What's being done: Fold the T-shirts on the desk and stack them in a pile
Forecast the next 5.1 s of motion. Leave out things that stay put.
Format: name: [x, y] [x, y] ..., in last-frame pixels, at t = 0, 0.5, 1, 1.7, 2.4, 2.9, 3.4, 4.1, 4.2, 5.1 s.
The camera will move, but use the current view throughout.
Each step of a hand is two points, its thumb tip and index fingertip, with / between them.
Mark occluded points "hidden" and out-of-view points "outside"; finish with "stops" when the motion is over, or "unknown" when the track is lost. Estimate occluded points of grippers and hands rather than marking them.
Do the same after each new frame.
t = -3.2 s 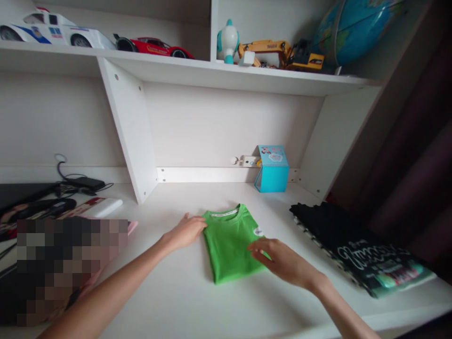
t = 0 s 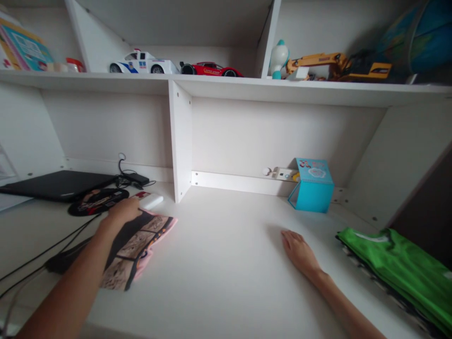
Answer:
dark gray printed T-shirt: hidden hidden [129, 208] [328, 241] [379, 175] [278, 244] [259, 248] [254, 239] [254, 235] [252, 250]
right hand: [285, 239]/[282, 232] [284, 238]/[281, 231] [285, 238]/[280, 232] [305, 242]/[282, 210] unknown

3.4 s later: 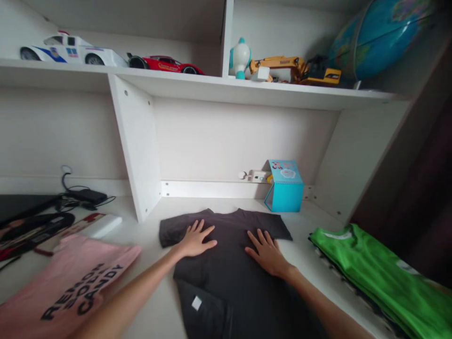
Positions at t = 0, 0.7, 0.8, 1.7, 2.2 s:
dark gray printed T-shirt: [233, 273] [231, 261] [229, 261] [228, 275] [232, 279]
left hand: [215, 239]/[212, 225] [212, 216]/[206, 207] unknown
right hand: [247, 247]/[249, 232] [244, 218]/[248, 210] [231, 228]/[234, 222] [255, 247]/[260, 232] [254, 249]/[259, 233]

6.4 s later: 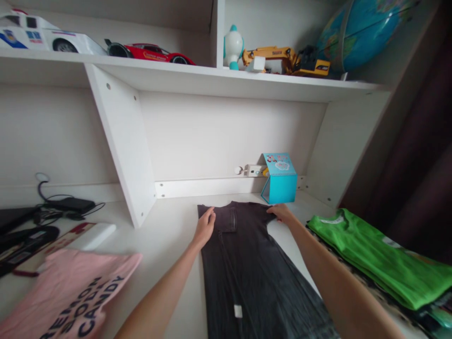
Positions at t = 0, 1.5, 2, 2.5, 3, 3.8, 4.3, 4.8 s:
dark gray printed T-shirt: [251, 273] [231, 270] [230, 259] [230, 271] [238, 287] [255, 326] [235, 255] [232, 248]
left hand: [214, 214]/[215, 207] [235, 214]/[232, 205] [246, 217]/[237, 201] [226, 219]/[218, 208] [230, 233]/[219, 215] outside [212, 225]/[211, 225] [210, 221]/[212, 220]
right hand: [265, 205]/[267, 205] [254, 277]/[247, 254] [245, 289]/[239, 257] [246, 285]/[241, 256] outside/[278, 290] outside [246, 221]/[244, 221] [248, 219]/[247, 216]

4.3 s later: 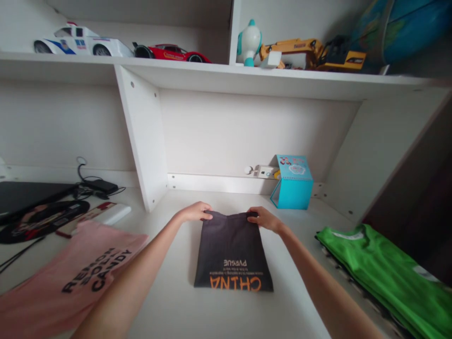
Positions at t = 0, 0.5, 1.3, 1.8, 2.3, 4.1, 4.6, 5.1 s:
dark gray printed T-shirt: [232, 250] [230, 242] [240, 259] [237, 284] [236, 258] hidden [438, 313] [438, 313]
pink T-shirt with black lettering: [78, 273] [78, 273] [78, 273] [78, 273] [78, 273] [78, 273] [70, 273] [156, 282]
left hand: [213, 218]/[212, 218] [213, 215]/[215, 213] [236, 257]/[241, 245] [230, 263]/[223, 233] [212, 229]/[199, 218] [246, 276]/[250, 270] [104, 290]/[116, 273] [171, 304]/[181, 294]
right hand: [248, 219]/[246, 219] [250, 218]/[250, 215] [273, 254]/[262, 243] [256, 255]/[249, 237] [254, 240]/[260, 228] unknown

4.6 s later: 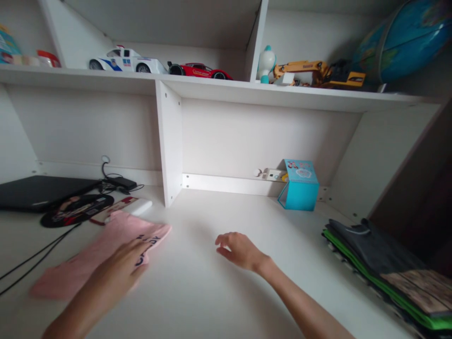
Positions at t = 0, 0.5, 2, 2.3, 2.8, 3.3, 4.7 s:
pink T-shirt with black lettering: [102, 256] [177, 271] [268, 244] [267, 241] [303, 203] [261, 241] [236, 241]
left hand: [146, 262]/[153, 252] [204, 275]/[209, 271] [266, 197]/[258, 201] [270, 181]/[262, 179] [218, 144]/[219, 140] unknown
right hand: [221, 249]/[216, 247] [212, 308]/[201, 265] [265, 301]/[277, 262] [279, 212]/[284, 198] [392, 155]/[387, 155] [311, 166]/[307, 164] [250, 222]/[250, 212]

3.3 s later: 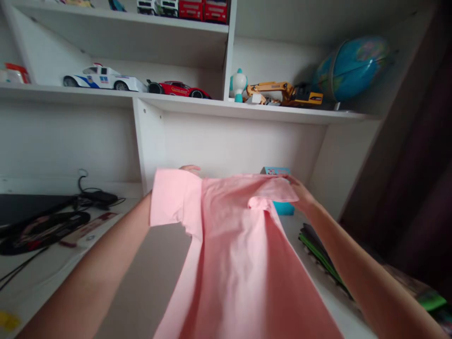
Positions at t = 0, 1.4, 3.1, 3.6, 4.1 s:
pink T-shirt with black lettering: [237, 254] [216, 255] [221, 260] [218, 263] [218, 253]
right hand: [281, 178]/[278, 176] [232, 233]/[233, 223] [229, 304]/[230, 278] [251, 226]/[250, 220] [244, 219]/[251, 213]

